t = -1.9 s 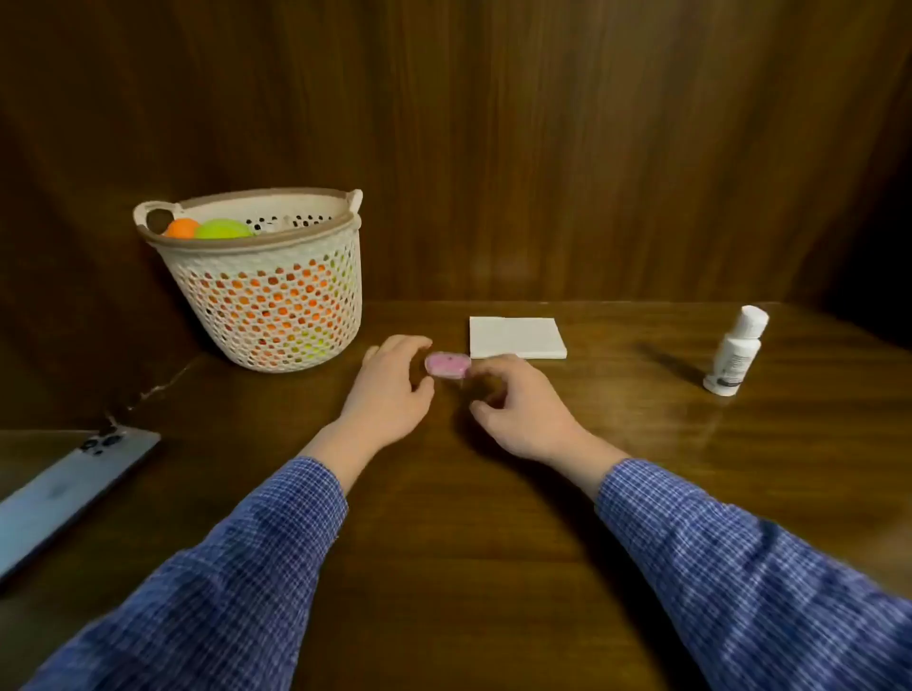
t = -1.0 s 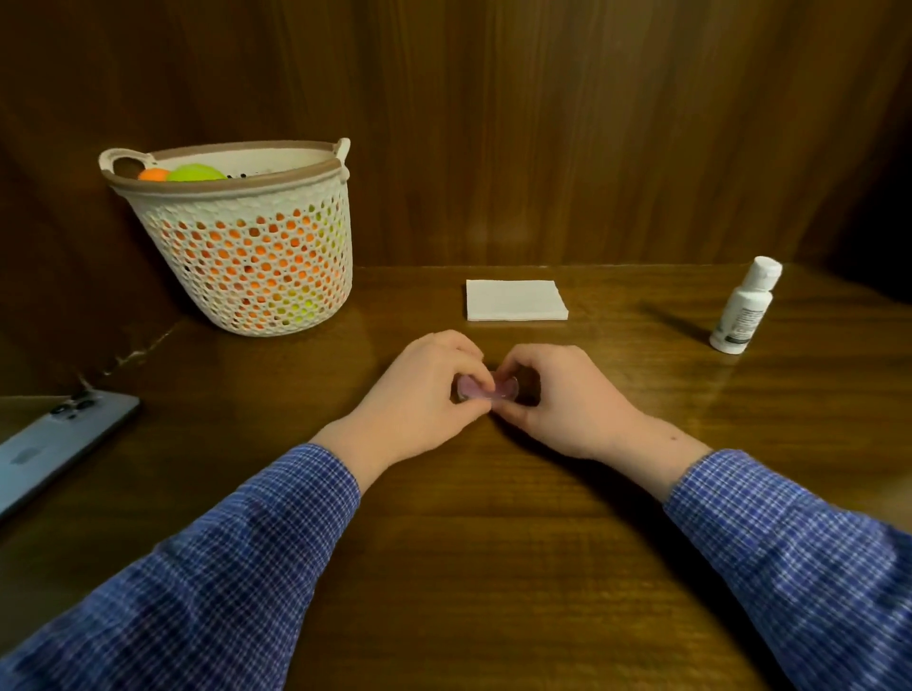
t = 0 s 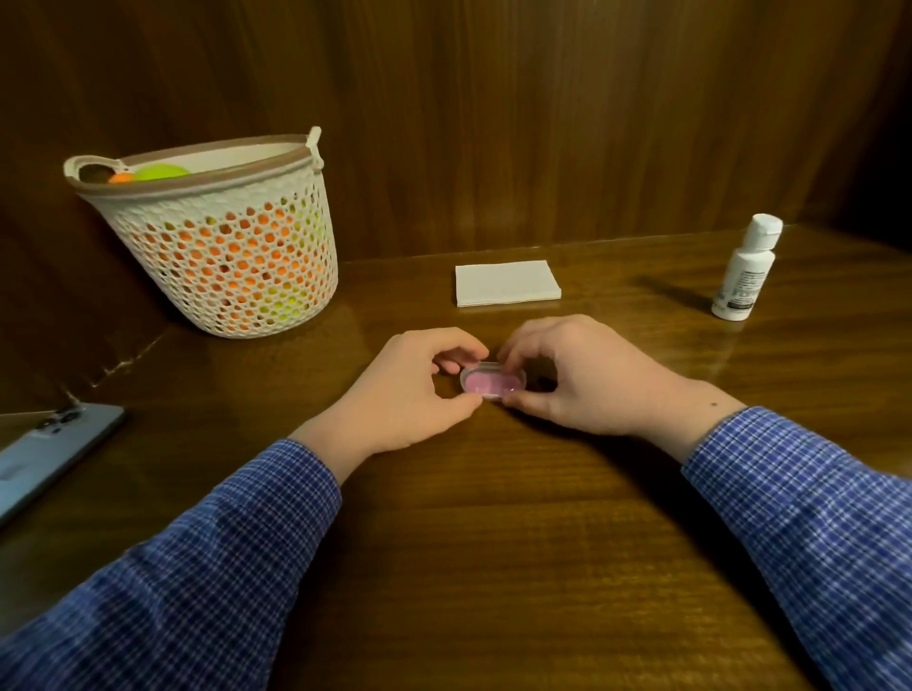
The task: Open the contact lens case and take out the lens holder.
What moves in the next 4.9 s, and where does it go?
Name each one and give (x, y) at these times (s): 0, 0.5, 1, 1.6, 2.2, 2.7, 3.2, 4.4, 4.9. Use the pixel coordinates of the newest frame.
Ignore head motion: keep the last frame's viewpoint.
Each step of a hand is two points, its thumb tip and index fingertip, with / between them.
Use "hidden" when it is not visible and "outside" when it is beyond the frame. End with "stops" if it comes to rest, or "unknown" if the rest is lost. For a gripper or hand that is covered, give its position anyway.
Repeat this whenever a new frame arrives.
clear hinged plastic case: (492, 380) (501, 378) (503, 378) (520, 387) (515, 385) (510, 373) (505, 365) (497, 374) (503, 381)
clear two-well lens holder: (492, 385) (496, 383) (501, 381) (520, 405) (514, 401) (511, 394) (509, 393) (544, 419) (544, 419)
pink screw cap: (504, 383) hidden hidden (535, 404) (528, 399) (525, 390) (524, 390) (560, 416) (560, 416)
pink screw cap: (479, 383) hidden hidden (504, 404) (499, 397) (497, 391) (494, 390) (528, 414) (528, 414)
left hand: (483, 393)/(493, 349) (496, 386)/(508, 367) (496, 389)/(500, 351) (509, 421)/(499, 330) (509, 408)/(494, 325) (512, 401)/(492, 321) (512, 399)/(498, 331) (496, 381)/(491, 351) (490, 367)/(500, 366)
right hand: (496, 397)/(494, 379) (494, 381)/(502, 390) (498, 376)/(498, 380) (528, 334)/(514, 355) (528, 356)/(545, 355) (513, 402)/(511, 383) (515, 404)/(517, 383) (546, 365)/(542, 356) (528, 378)/(511, 369)

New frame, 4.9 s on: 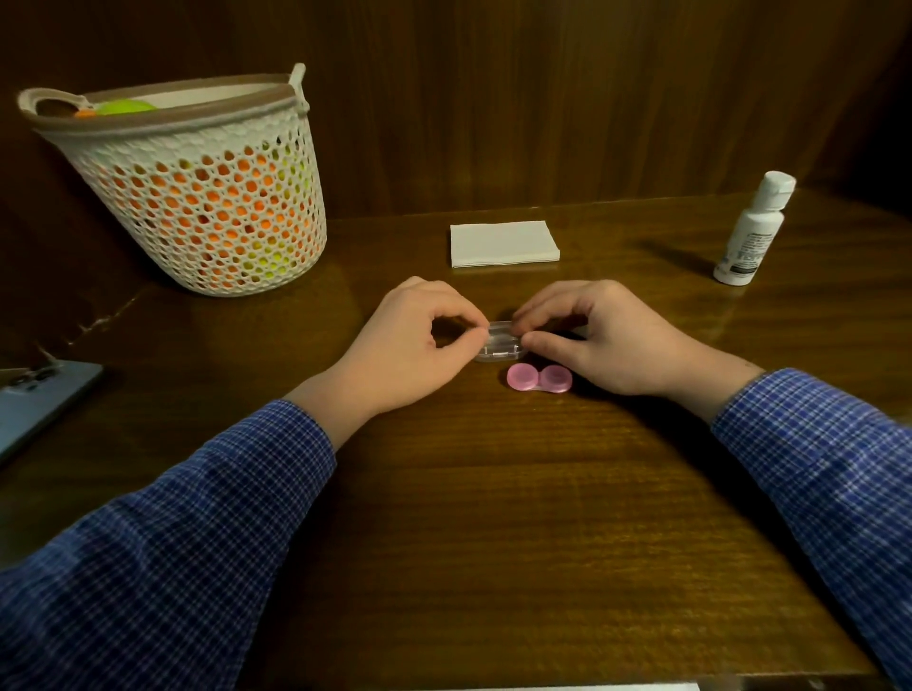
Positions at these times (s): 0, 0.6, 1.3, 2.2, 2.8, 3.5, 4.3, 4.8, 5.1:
clear hinged plastic case: (499, 342) (499, 341) (490, 341) (418, 304) stops
left hand: (486, 328)/(495, 326) (486, 333)/(494, 328) (493, 352)/(495, 334) (509, 370)/(524, 356) (524, 389)/(535, 383) (523, 396)/(530, 383) (523, 399)/(532, 386) stops
right hand: (524, 339)/(507, 330) (524, 341)/(506, 329) (519, 345)/(499, 333) (528, 343)/(539, 350) (525, 399)/(538, 385) (528, 404)/(536, 396) stops

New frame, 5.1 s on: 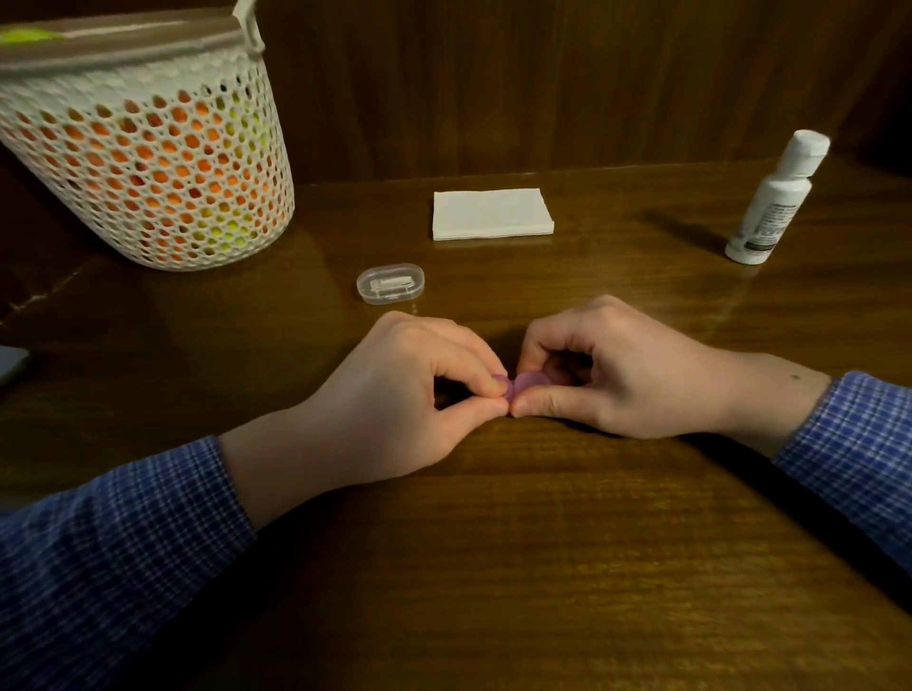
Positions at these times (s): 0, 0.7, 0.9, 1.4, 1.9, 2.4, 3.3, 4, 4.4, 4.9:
pink screw cap: (500, 385) (502, 386) (494, 387) (488, 382) stops
right hand: (509, 405)/(522, 391) (507, 404)/(511, 386) (513, 399)/(504, 354) (520, 397)/(501, 335) (525, 397)/(503, 331) (520, 401)/(502, 338) (520, 398)/(505, 341) (522, 397)/(505, 344) (522, 394)/(510, 343) (521, 394)/(504, 338)

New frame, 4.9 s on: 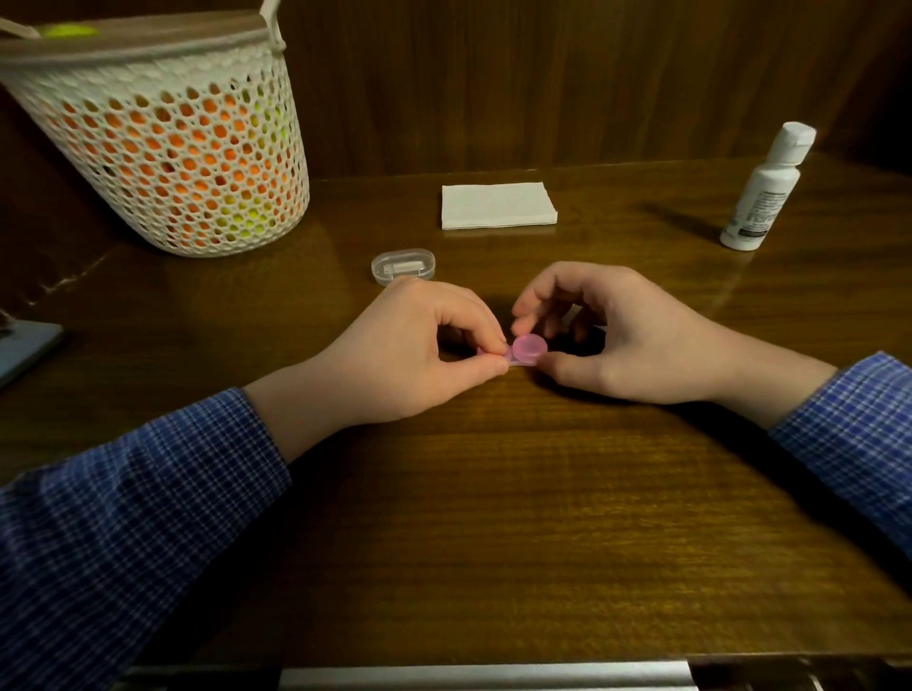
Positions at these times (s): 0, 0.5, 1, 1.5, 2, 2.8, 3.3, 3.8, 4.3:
pink screw cap: (529, 346) (529, 347) (528, 347) (529, 346) (540, 307) (538, 300) stops
pink screw cap: (493, 352) (490, 352) (489, 352) (491, 352) (494, 352) (491, 352) (493, 352) (505, 358) (519, 356)
left hand: (502, 362)/(513, 354) (502, 362)/(513, 354) (503, 364)/(512, 354) (504, 360)/(513, 352) (502, 361)/(512, 353) (505, 363)/(514, 353) (505, 362)/(517, 349) (487, 362)/(520, 279) (506, 357)/(507, 269)
right hand: (529, 363)/(513, 312) (526, 371)/(507, 317) (524, 365)/(506, 318) (521, 364)/(506, 320) (548, 320)/(516, 280) (526, 303)/(535, 286) (540, 374)/(531, 318) (538, 352)/(529, 300) (512, 363)/(511, 304)

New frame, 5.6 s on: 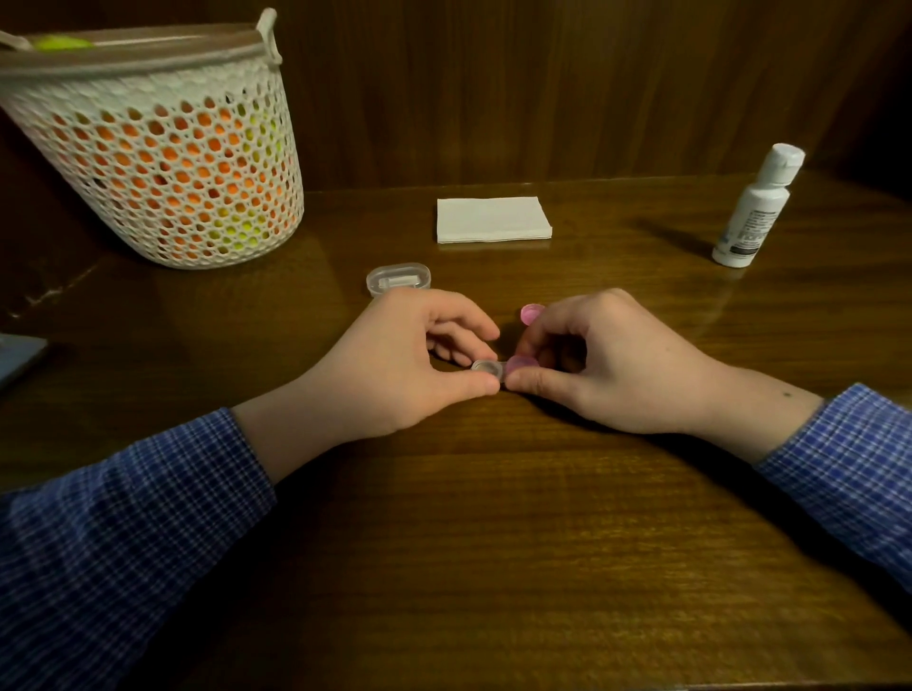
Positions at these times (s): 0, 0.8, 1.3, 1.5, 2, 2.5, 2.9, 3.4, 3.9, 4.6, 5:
pink screw cap: (520, 368) (521, 362) (522, 368) (523, 365) (523, 365) (523, 367) (522, 367) (523, 366) (523, 364) (523, 364) (535, 338)
right hand: (503, 378)/(506, 366) (507, 378)/(501, 333) (514, 379)/(502, 314) (506, 387)/(502, 316) (509, 388)/(504, 321) (508, 393)/(498, 326) (512, 389)/(498, 331) (511, 389)/(498, 335) (508, 388)/(499, 319) (515, 380)/(503, 324) (536, 353)/(510, 307)

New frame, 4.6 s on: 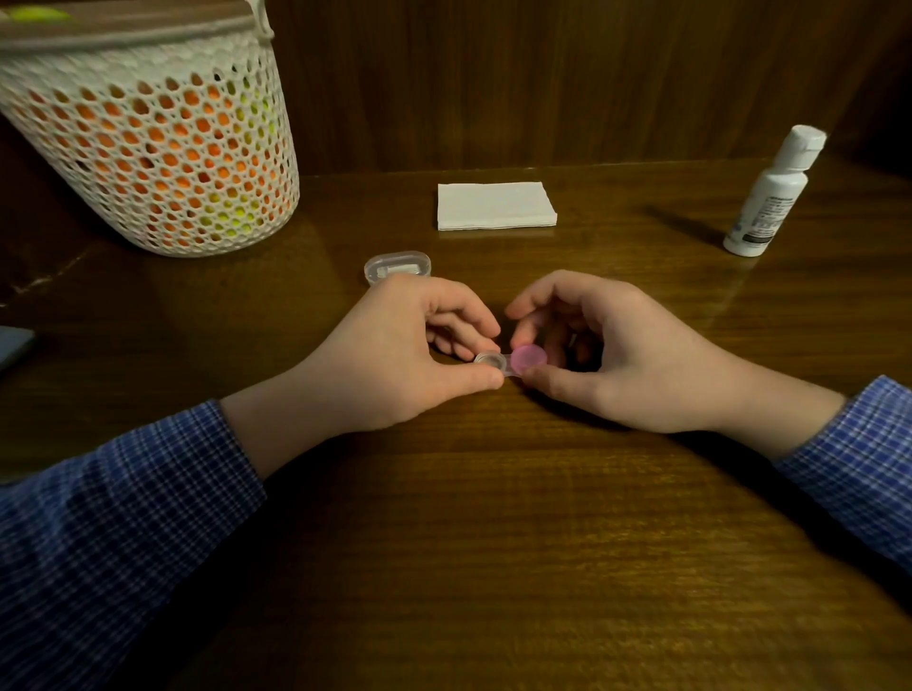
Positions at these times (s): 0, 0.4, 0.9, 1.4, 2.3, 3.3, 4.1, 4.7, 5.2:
clear two-well lens holder: (507, 363) (509, 364) (510, 363) (509, 364) (507, 364) hidden hidden outside outside
pink screw cap: (527, 358) (540, 331) (546, 265) (499, 302) (494, 306) hidden hidden hidden hidden
right hand: (519, 374)/(506, 316) (541, 346)/(514, 299) (540, 278)/(547, 257) (490, 312)/(483, 256) (524, 379)/(498, 302) unknown

